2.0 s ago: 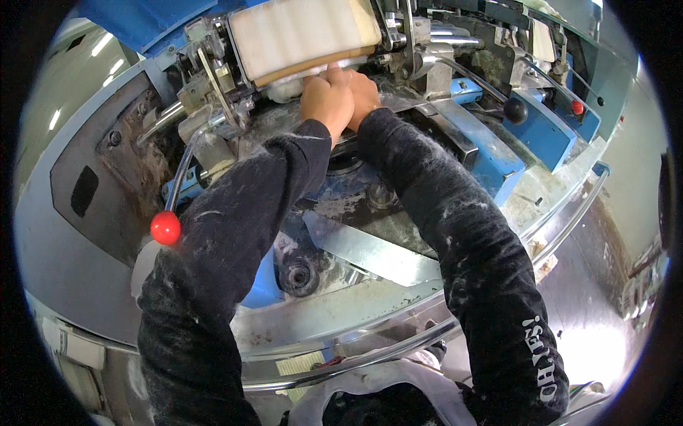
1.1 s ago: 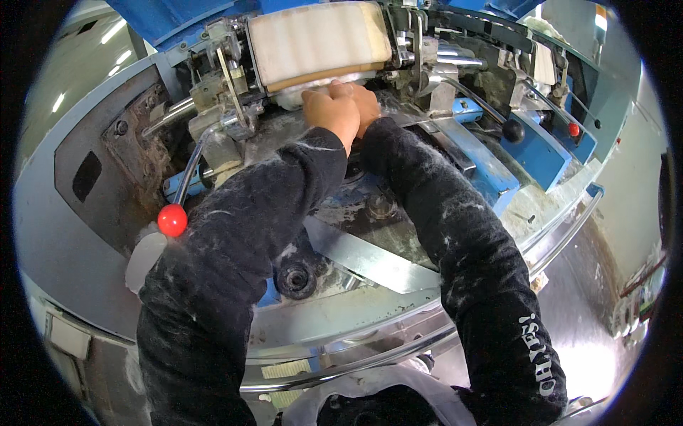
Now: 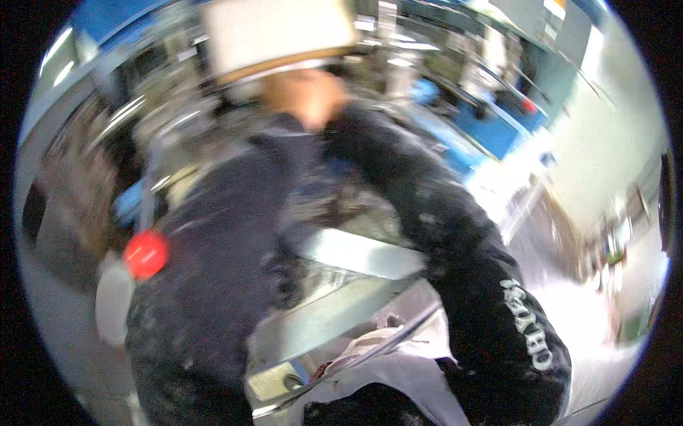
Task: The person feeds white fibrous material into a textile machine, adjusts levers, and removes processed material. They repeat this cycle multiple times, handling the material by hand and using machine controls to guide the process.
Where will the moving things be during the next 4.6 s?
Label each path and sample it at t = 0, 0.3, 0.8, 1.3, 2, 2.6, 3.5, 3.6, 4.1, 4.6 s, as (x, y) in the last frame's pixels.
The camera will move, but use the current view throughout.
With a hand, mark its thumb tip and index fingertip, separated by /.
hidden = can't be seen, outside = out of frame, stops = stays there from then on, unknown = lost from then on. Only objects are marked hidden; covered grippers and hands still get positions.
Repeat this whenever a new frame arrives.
thin metal hook tool: hidden hidden hidden hidden hidden (327, 200) (264, 355) (267, 372) (272, 374) (290, 355)
wad of white fiber: hidden hidden hidden hidden (196, 358) (182, 339) outside outside (242, 415) (281, 388)
small white fiber tuft: hidden hidden hidden hidden (282, 124) (287, 203) (235, 355) (244, 375) (250, 376) hidden
left hand: (306, 66)/(290, 80) (289, 64)/(292, 74) (291, 68)/(283, 78) (319, 64)/(313, 68) (409, 313)/(434, 281) (200, 348)/(183, 337) outside/(199, 423) (259, 415)/(204, 399) (227, 387)/(221, 381) (268, 367)/(234, 341)
right hand: (294, 95)/(301, 88) (277, 92)/(286, 92) (273, 103)/(283, 95) (301, 83)/(309, 91) (337, 116)/(344, 123) (338, 202)/(345, 192) (284, 354)/(276, 352) (290, 371)/(283, 369) (300, 371)/(296, 367) (323, 355)/(325, 345)

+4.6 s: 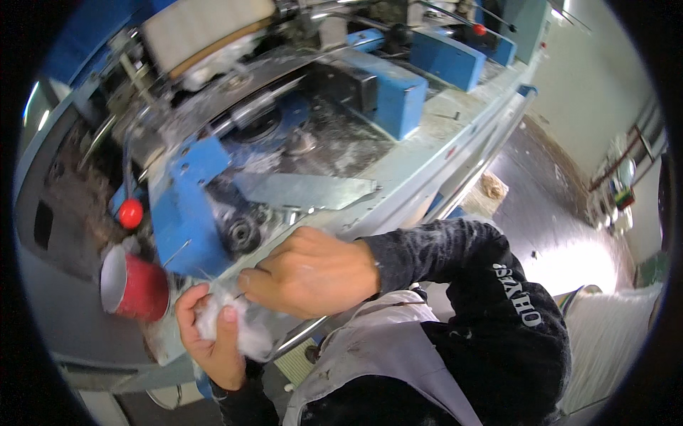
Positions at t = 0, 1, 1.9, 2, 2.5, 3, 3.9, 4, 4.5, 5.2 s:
thin metal hook tool: (239, 292) (503, 108) (496, 64) (495, 61) (491, 47) (504, 35) (419, 29) (400, 29) (255, 64) hidden
wad of white fiber: (233, 325) (434, 221) hidden hidden hidden hidden hidden hidden hidden (249, 70)
left hand: (231, 311)/(201, 289) (422, 239)/(417, 237) (421, 211)/(408, 221) (425, 207)/(414, 218) (426, 201)/(420, 217) (426, 205)/(418, 217) (439, 227)/(418, 248) (440, 222)/(417, 241) (402, 223)/(400, 209) (234, 54)/(220, 66)
right hand: (272, 293)/(271, 281) (507, 118)/(505, 120) (491, 65)/(491, 63) (508, 54)/(507, 50) (495, 52)/(495, 55) (510, 44)/(505, 41) (529, 32)/(522, 26) (530, 37)/(521, 28) (263, 69)/(274, 68) (227, 78)/(229, 73)

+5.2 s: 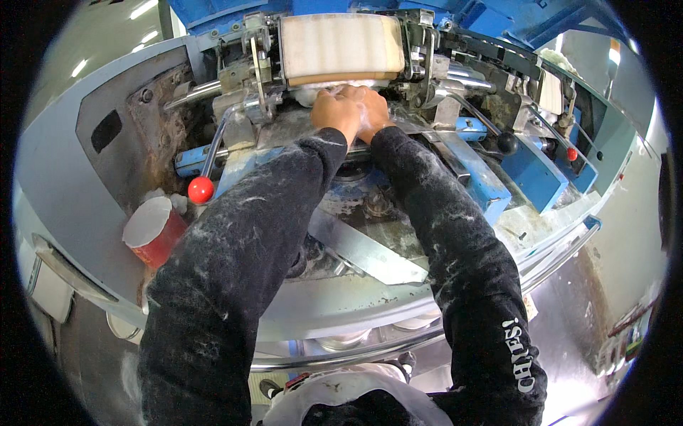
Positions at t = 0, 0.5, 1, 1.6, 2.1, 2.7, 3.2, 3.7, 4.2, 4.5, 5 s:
wad of white fiber: (361, 112) (372, 119) (402, 118) (389, 120) (410, 121) (393, 124) (410, 127) (399, 125) (405, 127) (396, 122) (385, 122)
left hand: (354, 90)/(336, 94) (357, 81)/(357, 100) (393, 103)/(379, 98) (381, 85)/(364, 96) (400, 83)/(394, 107) (383, 85)/(369, 99) (392, 88)/(380, 102) (388, 83)/(387, 111) (395, 101)/(372, 97) (383, 83)/(377, 103) (379, 84)/(381, 100)
right hand: (338, 108)/(341, 104) (343, 104)/(349, 101) (367, 101)/(378, 100) (357, 109)/(365, 97) (380, 112)/(390, 102) (364, 104)/(371, 101) (375, 106)/(380, 102) (375, 108)/(384, 105) (372, 108)/(375, 101) (367, 103)/(376, 102) (365, 101)/(373, 103)

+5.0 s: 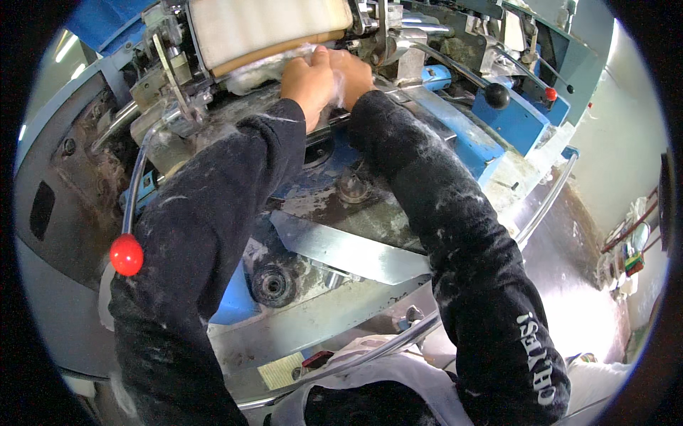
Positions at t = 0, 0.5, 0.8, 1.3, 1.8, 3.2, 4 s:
wad of white fiber: (337, 89) (353, 92) (337, 88) (361, 95) (346, 92) (364, 91) (357, 91)
left hand: (322, 48)/(327, 66) (335, 50)/(326, 73) (322, 47)/(326, 67) (326, 54)/(320, 76) (323, 53)/(320, 68) (343, 49)/(332, 71) (336, 48)/(331, 70)
right hand: (309, 71)/(318, 71) (315, 76)/(322, 72) (309, 70)/(318, 65) (313, 82)/(317, 74) (308, 74)/(319, 72) (327, 73)/(334, 69) (322, 75)/(330, 66)

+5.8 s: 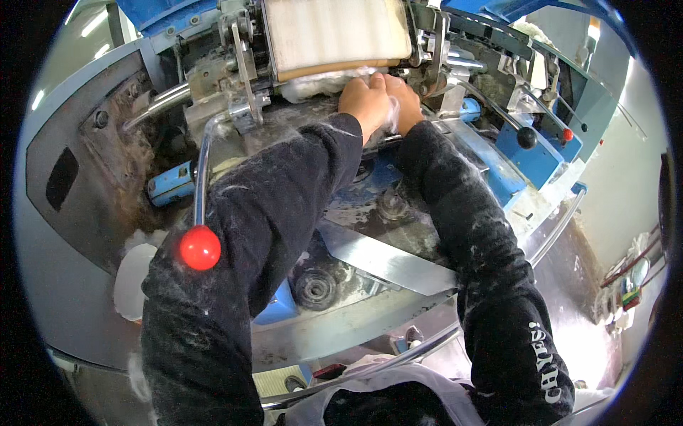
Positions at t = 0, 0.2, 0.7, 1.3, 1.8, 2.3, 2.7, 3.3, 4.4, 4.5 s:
wad of white fiber: (392, 115) (401, 115) (393, 117) (392, 122) (372, 113) (372, 109) (377, 115) (382, 108) hidden hidden
left hand: (379, 76)/(374, 94) (388, 75)/(381, 94) (376, 76)/(370, 91) (376, 78)/(362, 92) (362, 74)/(365, 84) (374, 72)/(383, 83) (365, 73)/(368, 84) (384, 91)/(380, 88) (311, 76)/(312, 74) (300, 93)/(314, 84)
right hand: (366, 91)/(374, 86) (374, 93)/(384, 91) (364, 92)/(370, 89) (357, 98)/(361, 93) (356, 94)/(362, 93) (367, 91)/(373, 90) (356, 92)/(360, 86) (411, 126)/(412, 130) (361, 200)/(364, 203) (361, 210)/(362, 208)

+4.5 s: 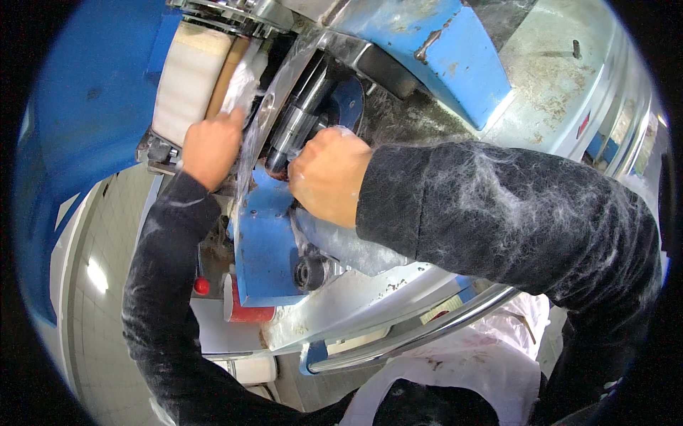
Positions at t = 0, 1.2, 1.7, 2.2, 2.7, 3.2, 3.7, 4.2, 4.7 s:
cream cloth-covered roller cover: (195, 83) (195, 83) (195, 83) (195, 83) (195, 83) (195, 83) (192, 85) (145, 71) (147, 57)
wad of white fiber: hidden (246, 161) (279, 160) (305, 112) (298, 155) (195, 316) (163, 241) (146, 129) (147, 96)
left hand: (232, 127)/(236, 110) (233, 110)/(232, 109) (262, 123)/(261, 126) (267, 95)/(265, 95) (253, 122)/(256, 110) (197, 304)/(195, 308) (128, 219)/(146, 232) (117, 129)/(127, 124) (126, 95)/(128, 92)
right hand: (311, 189)/(319, 182) (288, 78)/(288, 76) (276, 82)/(278, 76) (269, 82)/(278, 76) (271, 104)/(279, 95) (301, 178)/(311, 145) (218, 94)/(166, 108) (137, 76)/(117, 78) (141, 73)/(119, 76)

